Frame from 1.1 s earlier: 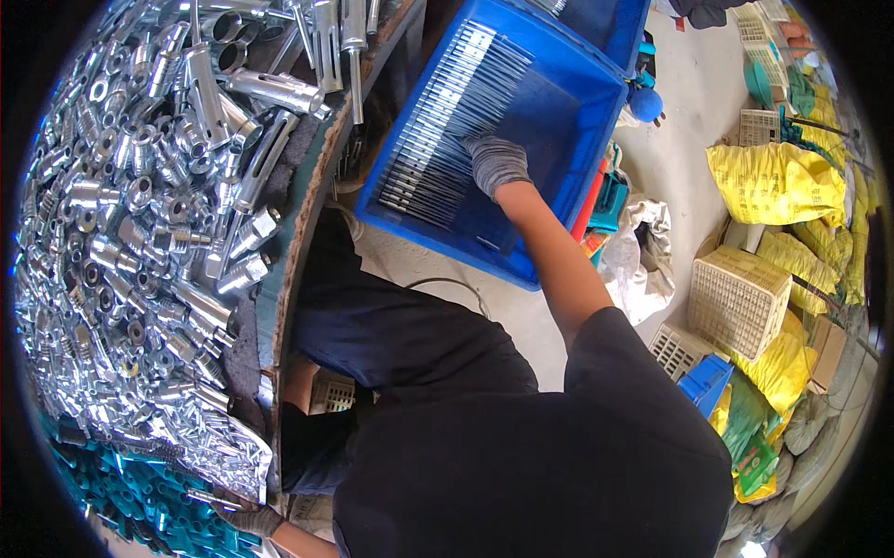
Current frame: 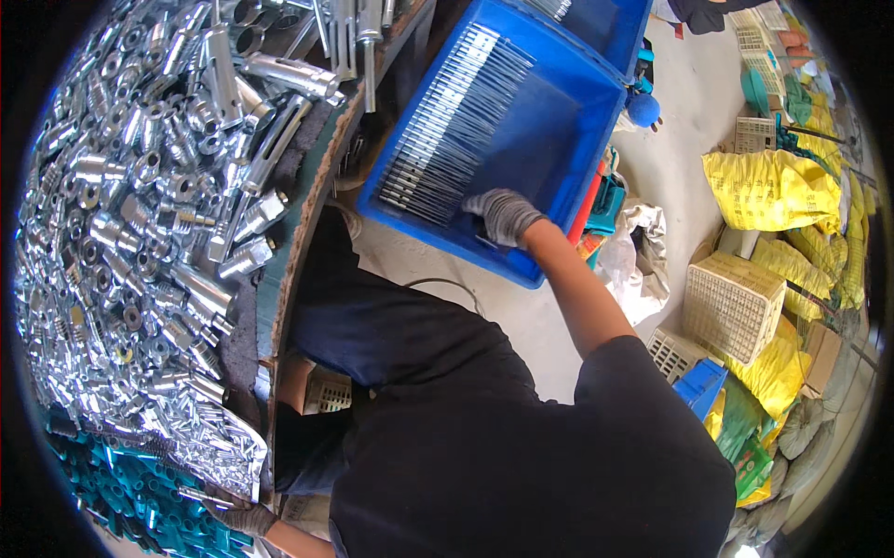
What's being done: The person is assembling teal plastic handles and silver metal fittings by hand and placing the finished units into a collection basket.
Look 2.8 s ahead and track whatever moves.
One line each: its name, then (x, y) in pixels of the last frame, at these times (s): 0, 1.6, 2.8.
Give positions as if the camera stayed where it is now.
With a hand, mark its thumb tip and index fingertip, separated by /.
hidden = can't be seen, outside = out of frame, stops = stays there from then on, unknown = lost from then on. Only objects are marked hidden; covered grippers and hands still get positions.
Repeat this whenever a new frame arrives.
silver metal sleeve fitting: (205, 498) hidden (350, 237)
right hand: (479, 224)/(472, 211) (507, 241)/(506, 243) (527, 186)/(517, 176)

